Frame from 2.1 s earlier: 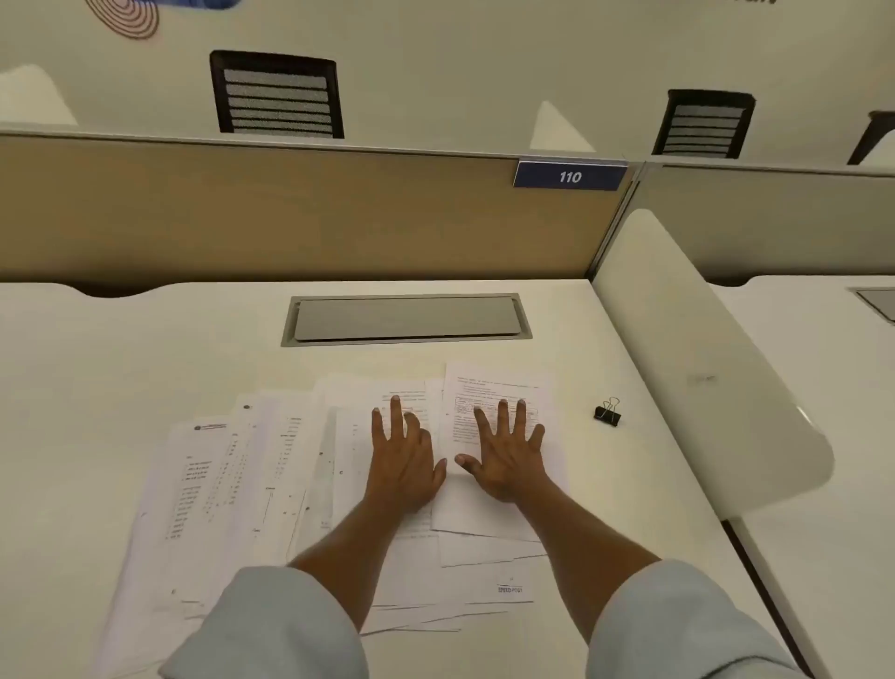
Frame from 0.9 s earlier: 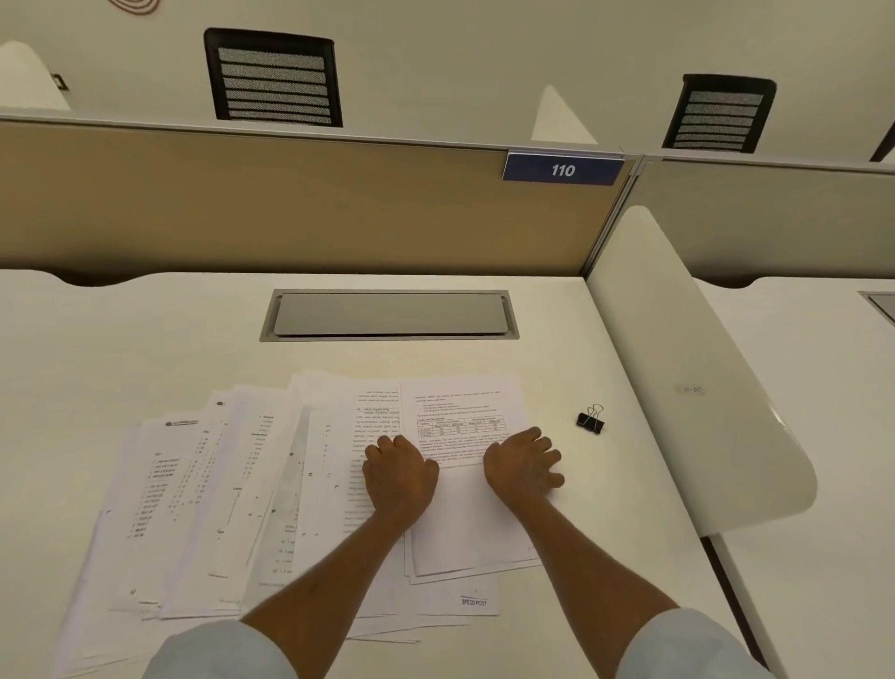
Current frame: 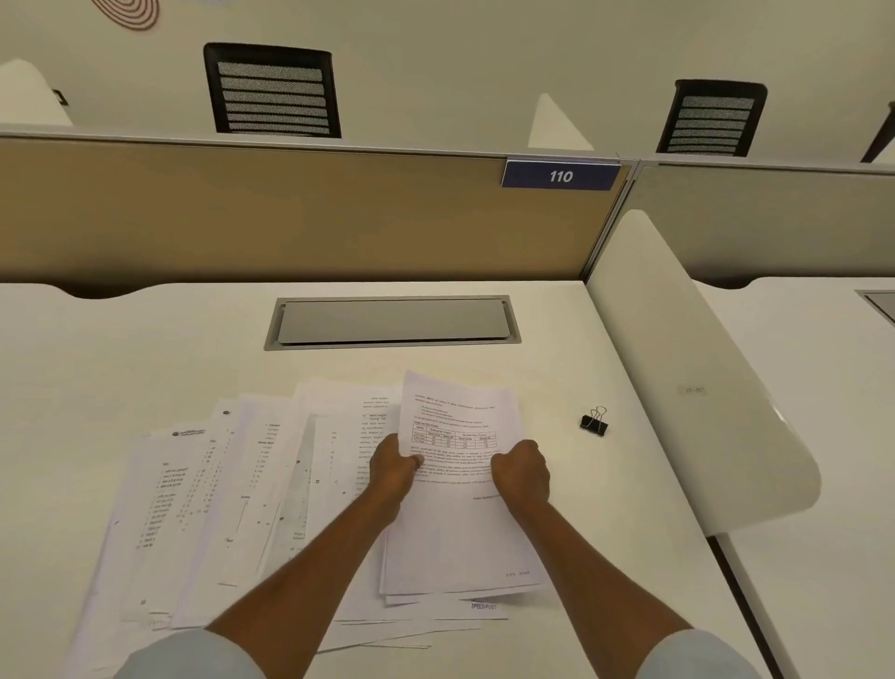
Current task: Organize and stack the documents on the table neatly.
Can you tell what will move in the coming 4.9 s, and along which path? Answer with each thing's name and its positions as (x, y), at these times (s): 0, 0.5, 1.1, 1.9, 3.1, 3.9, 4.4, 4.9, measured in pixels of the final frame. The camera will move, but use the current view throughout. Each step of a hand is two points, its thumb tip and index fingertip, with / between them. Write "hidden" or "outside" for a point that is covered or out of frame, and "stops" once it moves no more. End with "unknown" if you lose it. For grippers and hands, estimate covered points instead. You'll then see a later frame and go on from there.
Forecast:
stack of printed white papers: (459, 483) (450, 482) (427, 499) (413, 509) (382, 526) (364, 523) (364, 521) (368, 484)
left hand: (418, 459)/(414, 441) (410, 451)/(391, 436) (375, 464)/(361, 459) (367, 473)/(348, 465) (328, 484)/(324, 475) (314, 480)/(297, 461) (336, 492)/(327, 460) (329, 471)/(327, 426)
right hand: (505, 461)/(515, 459) (495, 467)/(495, 455) (477, 475)/(476, 469) (469, 483)/(481, 461) (439, 503)/(446, 483) (419, 498)/(431, 481) (417, 499)/(420, 483) (428, 462)/(434, 440)

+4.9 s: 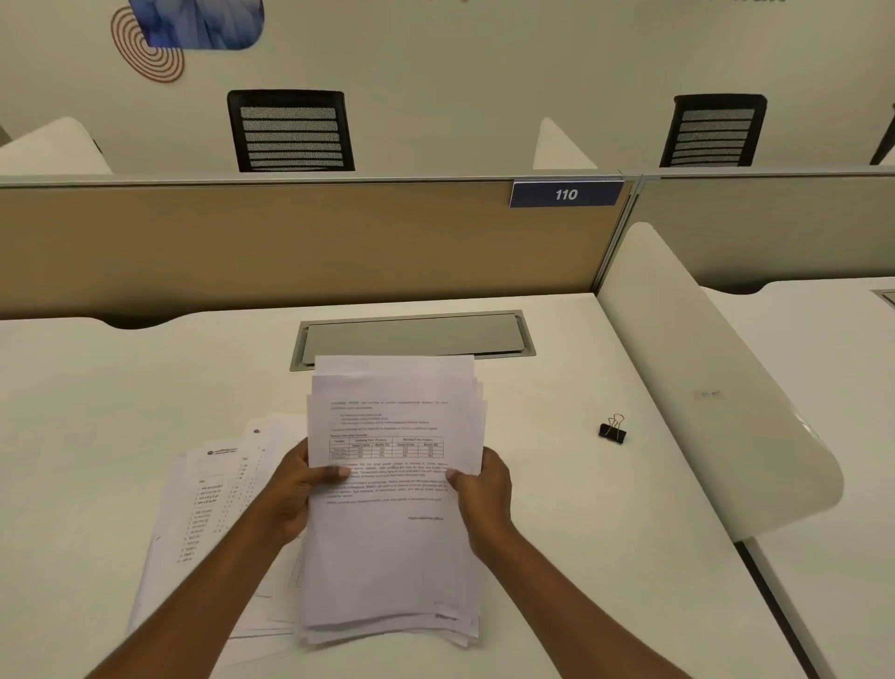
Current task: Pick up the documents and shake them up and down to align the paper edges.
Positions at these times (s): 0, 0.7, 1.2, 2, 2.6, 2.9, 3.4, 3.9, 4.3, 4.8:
stack of printed white papers: (394, 493) (412, 443) (420, 439) (421, 407) (424, 439) (426, 440) (422, 444) (419, 438) (409, 427) (380, 512)
left hand: (359, 480)/(354, 439) (362, 435)/(363, 384) (387, 439)/(380, 405) (391, 418)/(384, 391) (376, 406)/(371, 392) (333, 320)/(326, 350) (345, 336)/(320, 350) (395, 448)/(381, 424) (383, 434)/(374, 414) (357, 479)/(352, 472)
right hand: (451, 471)/(456, 450) (468, 428)/(484, 405) (480, 447)/(482, 438) (476, 455)/(477, 449) (475, 449)/(492, 424) (478, 423)/(495, 401) (472, 433)/(485, 409) (465, 444)/(468, 445) (460, 420)/(459, 405) (420, 487)/(418, 472)

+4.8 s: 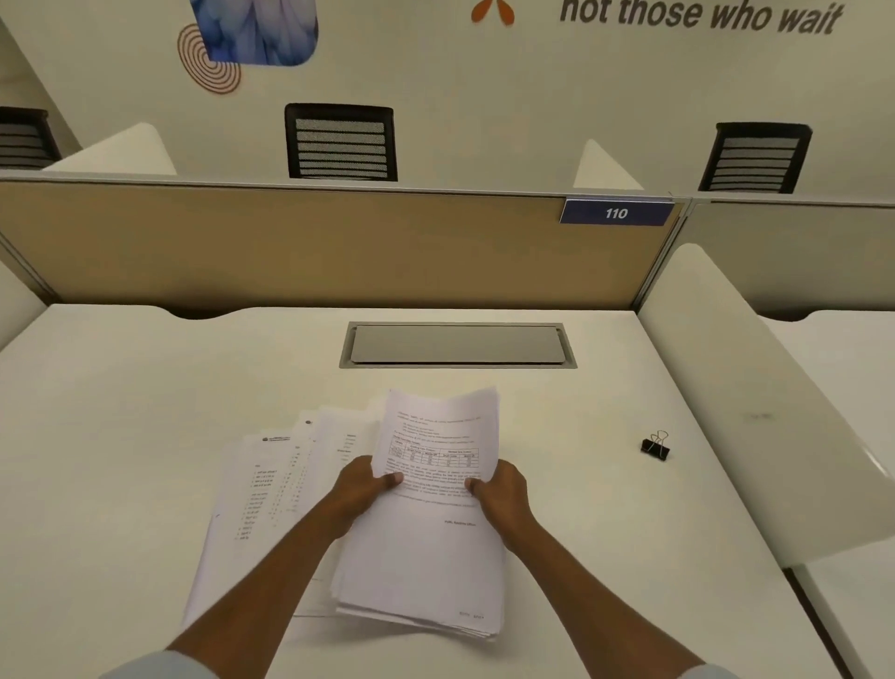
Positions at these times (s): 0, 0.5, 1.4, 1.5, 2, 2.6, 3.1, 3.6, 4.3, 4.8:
stack of printed white papers: (431, 507) (416, 516) (399, 505) (399, 505) (397, 505) (366, 511) (354, 514) (352, 518) (334, 518) (327, 519)
left hand: (411, 473)/(404, 467) (383, 478)/(367, 469) (362, 467)/(350, 456) (359, 467)/(351, 457) (362, 472)/(348, 441) (323, 476)/(322, 470) (322, 478)/(312, 459) (321, 487)/(293, 449) (292, 477)/(290, 468) (299, 477)/(278, 449)
right hand: (471, 485)/(467, 471) (467, 495)/(470, 492) (445, 477)/(448, 470) (446, 479)/(448, 470) (440, 480)/(445, 459) (412, 484)/(410, 473) (404, 486)/(411, 475) (402, 491)/(417, 477) (389, 486)/(394, 476) (369, 491)/(384, 475)

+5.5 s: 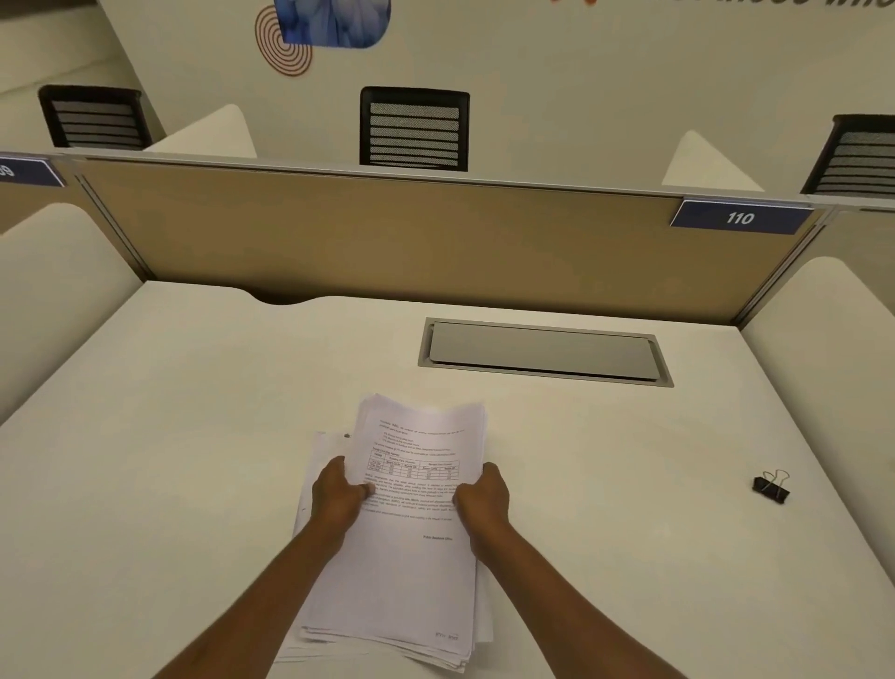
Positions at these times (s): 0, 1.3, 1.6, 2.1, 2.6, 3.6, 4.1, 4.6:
stack of printed white papers: (406, 526) (366, 534) (364, 533) (379, 525) (474, 444) (547, 463) (564, 455) (565, 457)
left hand: (372, 488)/(360, 470) (331, 501)/(316, 473) (337, 499)/(314, 482) (353, 505)/(350, 476) (435, 455)/(434, 411) (525, 469)/(506, 429) (531, 365)/(486, 366) (527, 343)/(476, 360)
right hand: (460, 496)/(464, 477) (408, 503)/(417, 487) (408, 505)/(415, 481) (425, 496)/(451, 473) (526, 444)/(528, 420) (593, 495)/(599, 489) (592, 496)/(596, 474) (593, 496)/(597, 473)

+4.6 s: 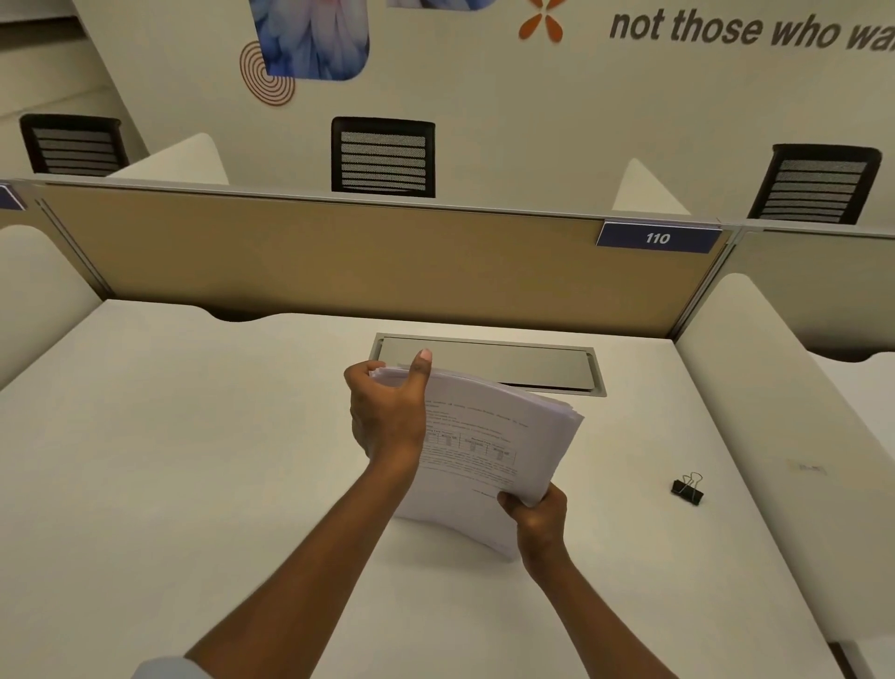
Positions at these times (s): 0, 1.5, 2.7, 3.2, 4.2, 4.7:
stack of printed white papers: (464, 456) (458, 461) (454, 443) (470, 440) (465, 466) (463, 423)
left hand: (421, 349)/(380, 366) (433, 460)/(423, 432) (389, 397)/(376, 374) (414, 420)/(412, 410) (400, 453)/(398, 435) (401, 432)/(397, 419)
right hand: (499, 495)/(502, 473) (503, 492)/(505, 476) (537, 481)/(526, 474) (544, 428)/(534, 426) (558, 441)/(547, 425) (538, 443)/(536, 447)

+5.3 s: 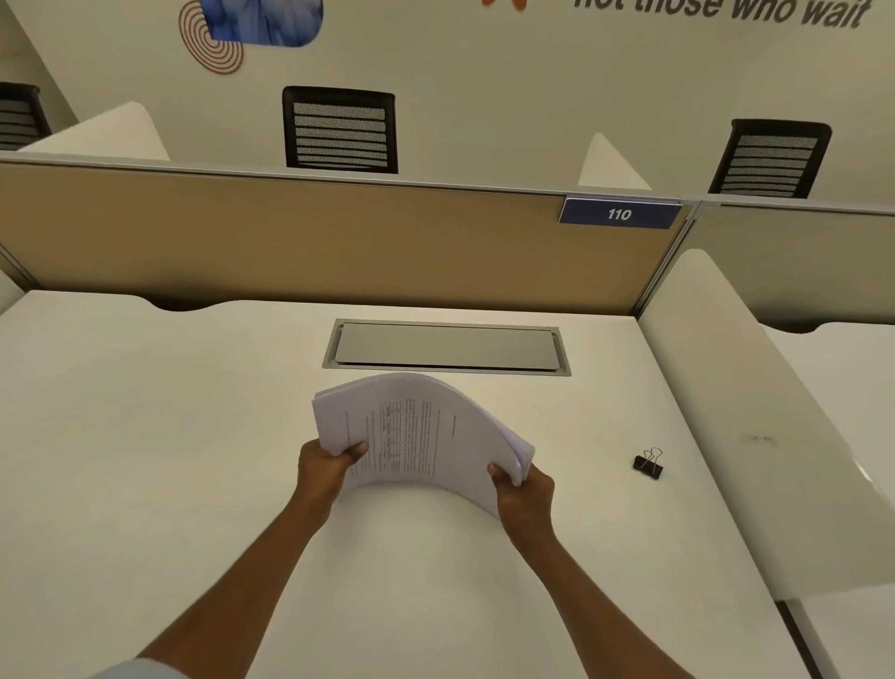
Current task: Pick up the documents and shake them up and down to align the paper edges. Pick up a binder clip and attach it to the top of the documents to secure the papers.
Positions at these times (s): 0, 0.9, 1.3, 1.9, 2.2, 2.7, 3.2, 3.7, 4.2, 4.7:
stack of printed white papers: (421, 434) (426, 433) (429, 443) (437, 411) (451, 378) (488, 359) (506, 357) (518, 375) (514, 405) (517, 402)
left hand: (367, 446)/(360, 431) (368, 451)/(362, 430) (371, 453)/(365, 433) (354, 380)/(350, 373) (308, 326)/(342, 310) (439, 340)/(429, 320) (459, 323)/(449, 302) (476, 333)/(474, 305) (471, 364)/(477, 340) (471, 364)/(477, 336)
right hand: (492, 469)/(495, 467) (500, 465)/(503, 464) (505, 467)/(508, 473) (511, 456)/(515, 446) (510, 441)/(525, 426) (530, 437)/(555, 417) (532, 449)/(572, 429) (623, 453)/(614, 451) (637, 461)/(665, 439) (649, 456)/(647, 463)

